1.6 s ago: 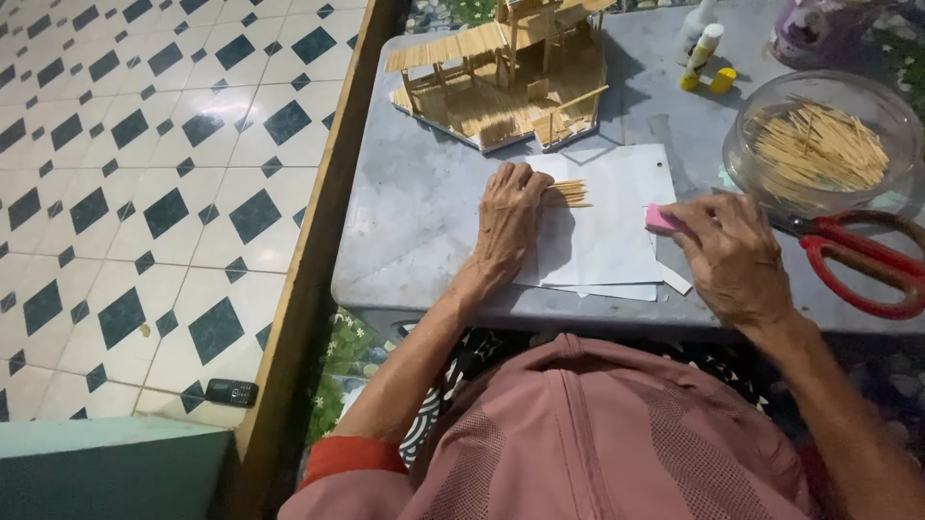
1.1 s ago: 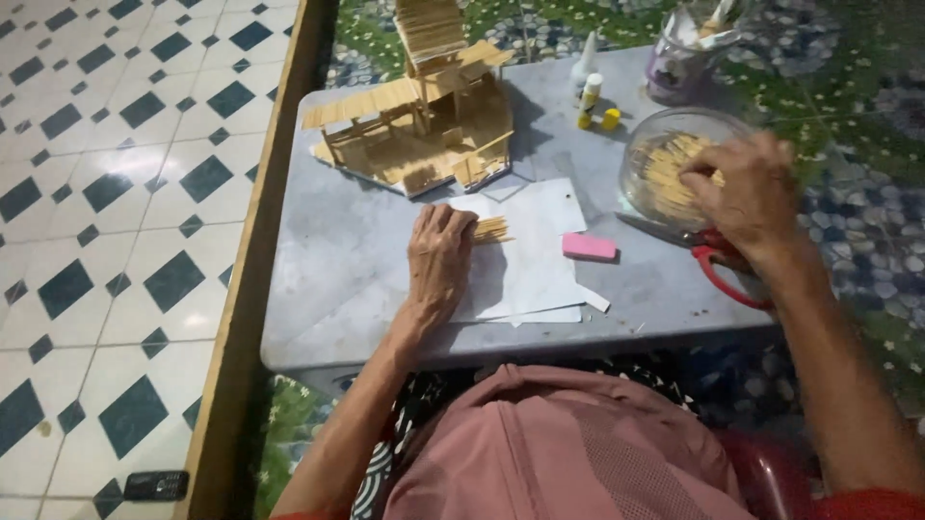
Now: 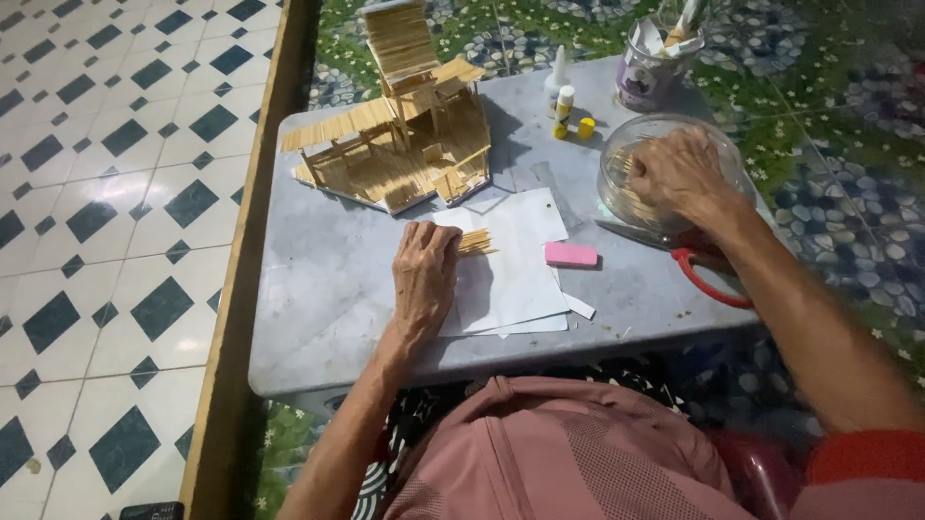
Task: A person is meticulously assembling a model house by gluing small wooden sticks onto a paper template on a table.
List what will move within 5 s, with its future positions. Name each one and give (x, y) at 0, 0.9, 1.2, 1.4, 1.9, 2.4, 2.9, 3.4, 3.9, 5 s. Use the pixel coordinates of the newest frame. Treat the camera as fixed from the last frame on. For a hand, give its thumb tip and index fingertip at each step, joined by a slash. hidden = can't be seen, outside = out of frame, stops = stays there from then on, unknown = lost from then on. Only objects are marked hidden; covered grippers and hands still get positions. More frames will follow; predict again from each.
small bunch of wooden toothpicks: hidden hidden (623, 242) (622, 253) (557, 287) (555, 286) (528, 278) stops
left hand: (455, 239)/(459, 240) (458, 236)/(458, 241) (458, 236)/(458, 241) (457, 238)/(461, 240) (544, 277)/(545, 268) (554, 294)/(551, 290) (522, 282)/(522, 284) (519, 282)/(515, 284) (517, 283)/(515, 285) (523, 289)/(526, 289)
right hand: (636, 176)/(645, 181) (647, 151)/(652, 143) (623, 226)/(627, 218) (620, 239)/(624, 234) (559, 274)/(563, 273) (556, 288)/(560, 280) (675, 162)/(672, 160) (626, 179)/(642, 188) (638, 159)/(644, 164) (533, 269)/(537, 260)

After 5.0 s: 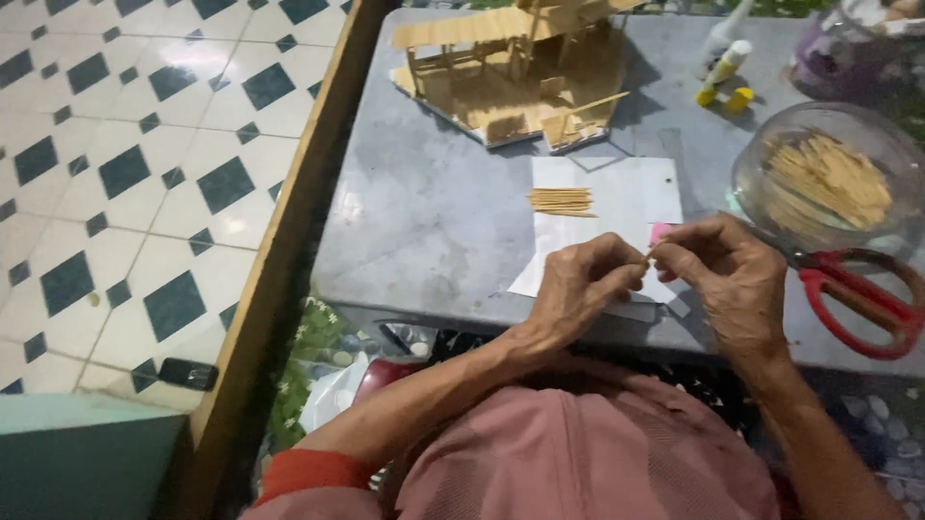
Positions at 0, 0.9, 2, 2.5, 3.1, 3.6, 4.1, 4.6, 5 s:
pink eraser: (665, 233) (699, 210) (687, 234) (687, 234) (690, 235) (644, 249) (694, 244) (696, 241) (700, 232)
small bunch of wooden toothpicks: (646, 260) (638, 240) (637, 266) (638, 232) (616, 230) (629, 254) (644, 252) (635, 249) (627, 244)
left hand: (640, 268)/(642, 269) (633, 267)/(629, 266) (612, 268)/(614, 270) (650, 257)/(646, 259) (625, 249)/(621, 251) (634, 268)/(621, 273) (637, 270)/(630, 277) (625, 267)/(627, 265) (616, 268)/(618, 262)
right hand: (656, 249)/(664, 240) (717, 225)/(700, 199) (651, 261)/(660, 255) (648, 262)/(654, 261) (683, 256)/(695, 242) (653, 267)/(650, 244) (689, 245)/(682, 209) (702, 247)/(695, 222) (697, 248)/(705, 212)

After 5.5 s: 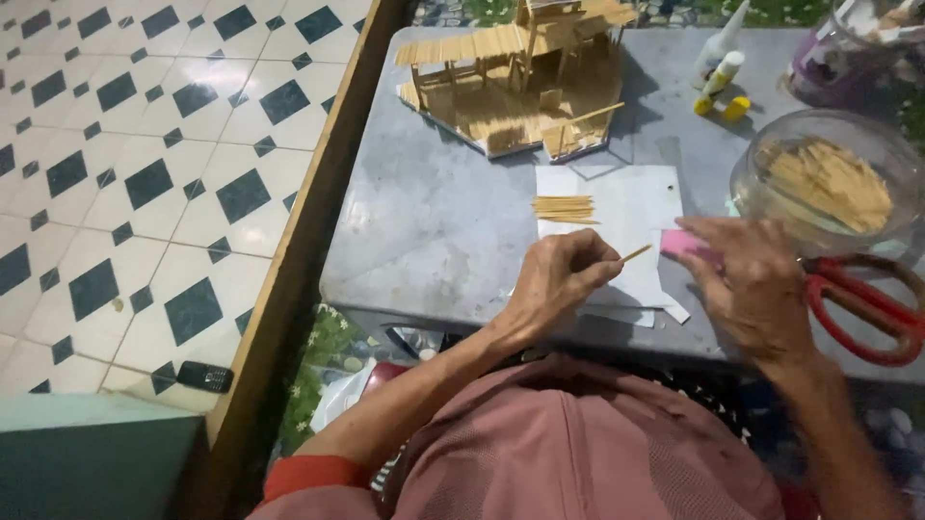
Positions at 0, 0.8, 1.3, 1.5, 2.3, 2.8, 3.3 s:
pink eraser: (688, 246) (666, 242) (673, 241) (662, 241) (672, 237) (695, 242) (695, 242)
small bunch of wooden toothpicks: (633, 256) (607, 239) (617, 245) (627, 254) hidden hidden hidden
left hand: (617, 266)/(614, 270) (619, 259)/(617, 264) (609, 267)/(614, 266) (619, 277)/(620, 278) (550, 214)/(548, 208) (560, 209)/(555, 210) (570, 204)/(565, 202)
right hand: (677, 259)/(679, 221) (650, 263)/(645, 263) (666, 261)/(673, 232) (683, 249)/(656, 233) (677, 252)/(675, 232) (846, 189)/(849, 183) (795, 180)/(803, 180)

